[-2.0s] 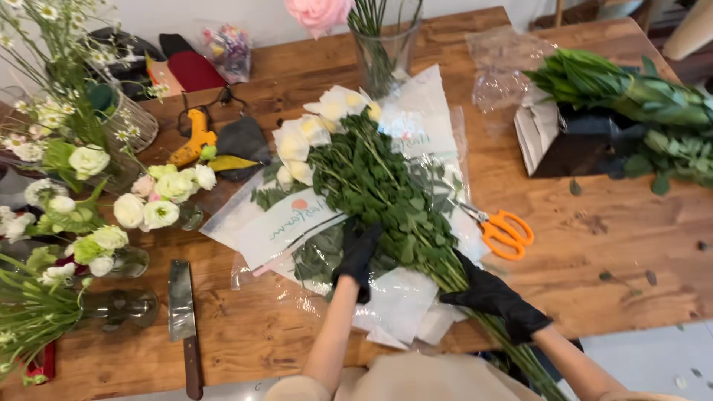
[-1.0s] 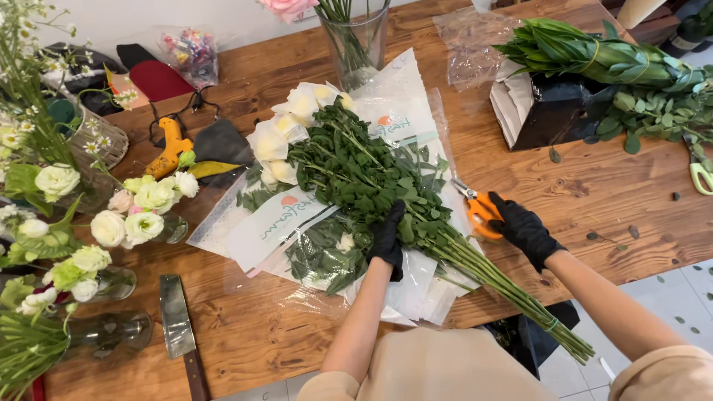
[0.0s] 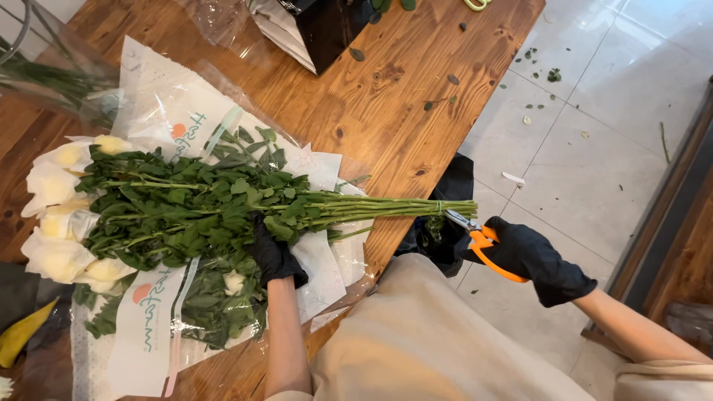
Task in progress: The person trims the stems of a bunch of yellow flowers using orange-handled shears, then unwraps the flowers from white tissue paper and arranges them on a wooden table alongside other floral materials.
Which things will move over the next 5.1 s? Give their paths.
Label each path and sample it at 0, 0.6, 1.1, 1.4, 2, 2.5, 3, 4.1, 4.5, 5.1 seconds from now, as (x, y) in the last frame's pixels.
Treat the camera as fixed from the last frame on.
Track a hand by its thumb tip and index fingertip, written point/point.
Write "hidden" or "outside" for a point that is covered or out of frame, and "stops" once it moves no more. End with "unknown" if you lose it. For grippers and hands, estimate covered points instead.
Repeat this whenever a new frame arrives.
bunch of yellow flowers: (223, 206) (226, 204) (233, 206) (236, 204) (244, 191) (241, 204) stops
orange-handled shears: (481, 237) (454, 222) (455, 221) (457, 215) (366, 165) (359, 176) hidden hidden hidden hidden
white tissue wrapper: (56, 255) (56, 255) (56, 255) (56, 255) (56, 255) (56, 255) (75, 275) (58, 280) (61, 271) (34, 288)
left hand: (260, 207)/(252, 225) (265, 211)/(244, 234) (252, 223)/(246, 241) (249, 207)/(240, 218) (270, 246)/(271, 236) (23, 315)/(43, 308) (50, 250)/(39, 249) (42, 270)/(3, 266) (39, 265)/(35, 274) (45, 296)/(33, 301)
right hand: (472, 249)/(486, 235) (459, 235)/(478, 218) (448, 227)/(475, 220) (457, 220)/(450, 208) (366, 174)/(360, 147) (295, 173)/(284, 167) outside (30, 274)/(33, 271) (22, 266)/(27, 264) (5, 290)/outside

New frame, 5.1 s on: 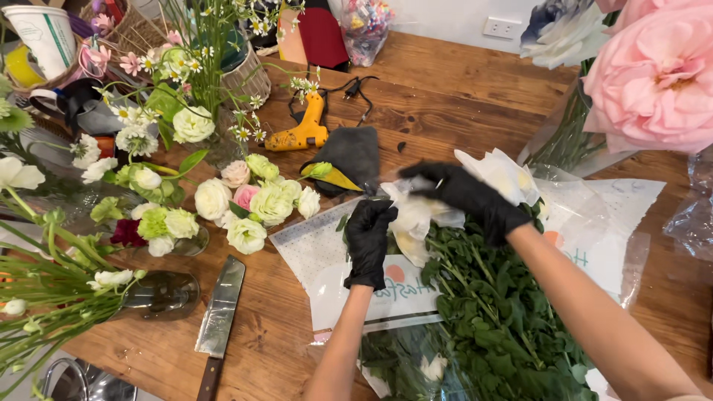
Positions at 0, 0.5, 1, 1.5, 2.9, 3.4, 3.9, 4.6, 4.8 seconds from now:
white tissue wrapper: (410, 212) (413, 217) (400, 219) (353, 239) (351, 321) stops
left hand: (396, 211)/(391, 206) (390, 209)/(395, 205) (356, 227)/(365, 228) (332, 238)/(319, 261) (433, 207)/(429, 200) (440, 203)/(433, 206) (429, 212)/(428, 213) (421, 205)/(419, 215) (418, 186)/(415, 200)
right hand: (409, 198)/(400, 174) (403, 199)/(398, 194) (449, 173)/(435, 163) (422, 269)/(410, 225) (435, 216)/(435, 203) (434, 195)/(433, 195) (423, 204)/(424, 192) (418, 202)/(425, 185) (429, 219)/(437, 207)

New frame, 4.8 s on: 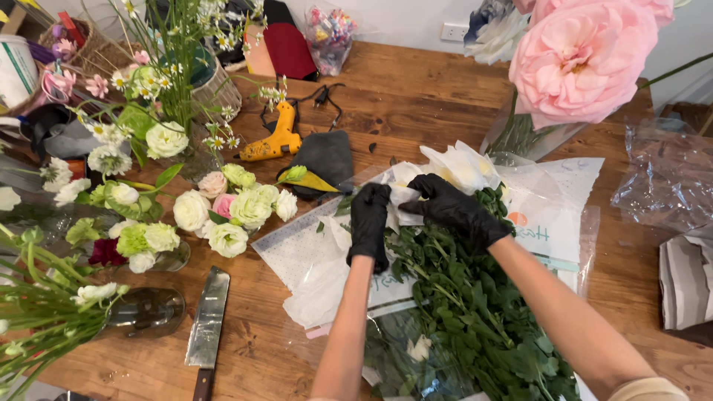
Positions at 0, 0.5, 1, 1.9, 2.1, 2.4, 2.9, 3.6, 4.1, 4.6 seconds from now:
white tissue wrapper: (403, 197) (408, 196) (410, 195) (406, 219) (415, 227) (419, 226) (433, 219) (468, 226) (514, 219) (514, 219)
left hand: (388, 183)/(386, 197) (410, 193)/(407, 193) (415, 205)/(416, 195) (406, 214)/(394, 207) (415, 218)/(398, 209) (414, 216)/(405, 208) (435, 236)/(420, 218) (352, 238)/(335, 213) (411, 223)/(401, 194) (402, 204)/(388, 197)
right hand: (401, 213)/(408, 201) (403, 200)/(409, 194) (419, 196)/(418, 180) (427, 206)/(416, 192) (432, 223)/(422, 203) (425, 230)/(425, 217) (438, 195)/(442, 189) (476, 217)/(484, 215) (428, 250)/(425, 233) (424, 261)/(431, 250)

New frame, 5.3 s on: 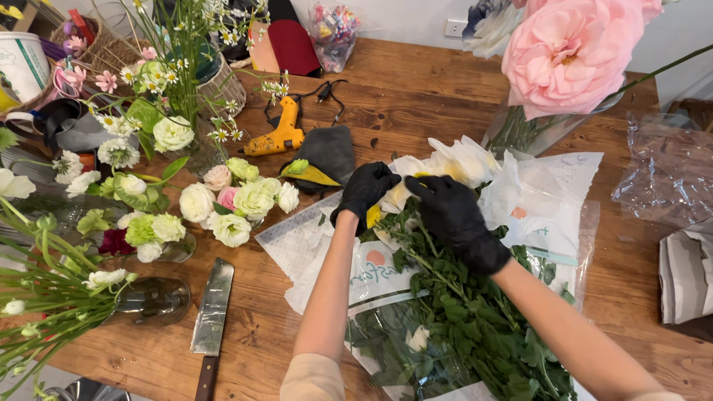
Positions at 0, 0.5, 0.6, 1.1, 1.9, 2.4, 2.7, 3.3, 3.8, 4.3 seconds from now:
bunch of yellow flowers: (468, 284) (468, 284) (468, 284) (468, 284) (469, 291) (462, 294) (461, 295) stops
white tissue wrapper: (396, 195) (392, 182) (394, 185) (413, 174) (355, 198) (319, 210) stops
left hand: (404, 178)/(398, 180) (413, 197)/(377, 189) (408, 193)/(380, 183) (396, 217)/(381, 194) (353, 198)/(350, 186) (409, 212)/(405, 212) (406, 256)/(392, 224) (397, 237)/(386, 244) (380, 236)/(371, 231) (350, 231)/(340, 220)
right hand: (417, 208)/(426, 208) (415, 193)/(416, 189) (411, 191)/(413, 185) (427, 157)/(431, 154) (417, 222)/(425, 216) (423, 243)/(418, 238) (418, 255)/(418, 230) (394, 241)/(399, 235) (420, 222)/(423, 228) (426, 221)/(429, 214)

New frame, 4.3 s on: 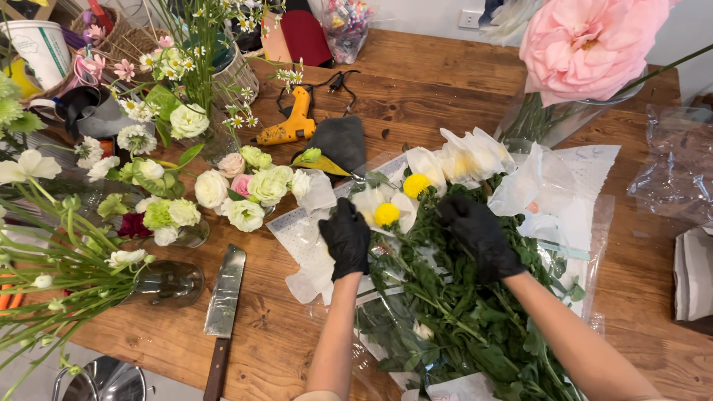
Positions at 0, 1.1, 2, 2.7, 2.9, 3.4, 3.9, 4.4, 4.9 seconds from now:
white tissue wrapper: hidden hidden (412, 187) (427, 182) (406, 196) hidden hidden hidden hidden
white tissue wrapper: (424, 165) (424, 165) (424, 165) (424, 165) (424, 165) (424, 165) (427, 157) (425, 151) (427, 149)
left hand: (360, 217)/(350, 206) (440, 218)/(431, 200) (426, 191)/(425, 188) (411, 209)/(399, 214) (404, 211)/(395, 218) (412, 143)/(406, 132) (447, 195)/(454, 169) (447, 180)/(443, 173) (444, 179)/(435, 164)
right hand: (437, 208)/(440, 201) (444, 236)/(442, 215) (428, 212)/(431, 203) (464, 179)/(470, 181) (448, 197)/(465, 191) (423, 254)/(427, 230) (453, 215)/(462, 216) (461, 194)/(469, 175) (445, 180)/(453, 185)

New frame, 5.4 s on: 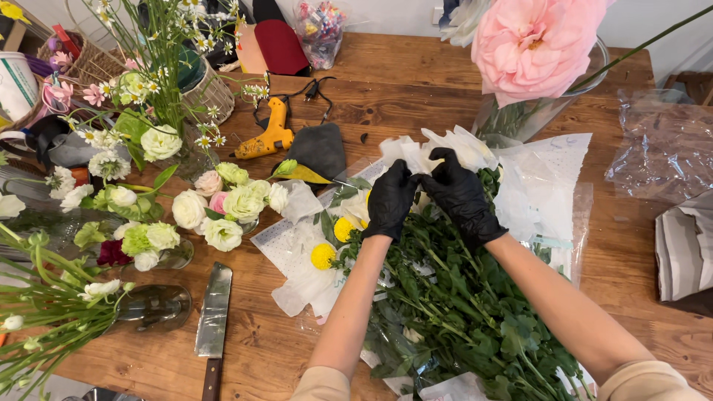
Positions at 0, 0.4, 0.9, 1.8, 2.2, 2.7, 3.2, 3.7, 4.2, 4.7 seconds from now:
bunch of yellow flowers: (450, 284) (450, 284) (450, 284) (457, 285) (460, 285) stops
white tissue wrapper: (405, 156) (405, 172) (399, 178) (362, 166) stops
white tissue wrapper: (438, 160) (438, 160) (438, 160) (438, 160) (452, 177) (448, 174) (453, 176) (441, 179) (455, 181) (451, 170)
left hand: (423, 175)/(412, 171) (406, 181)/(401, 179) (388, 169)/(379, 171) (439, 193)/(419, 180) (432, 203)/(421, 163) (431, 171)/(422, 163) (420, 168)/(418, 171) (411, 171)/(412, 178) (434, 183)/(434, 178) (428, 178)/(425, 178)
right hand: (424, 181)/(433, 163) (446, 149)/(454, 153) (442, 199)/(439, 174) (432, 218)/(445, 209) (448, 210)/(458, 194) (452, 201)/(460, 191) (460, 191)/(459, 179) (417, 178)/(426, 172) (431, 174)/(438, 169) (442, 193)/(448, 168)

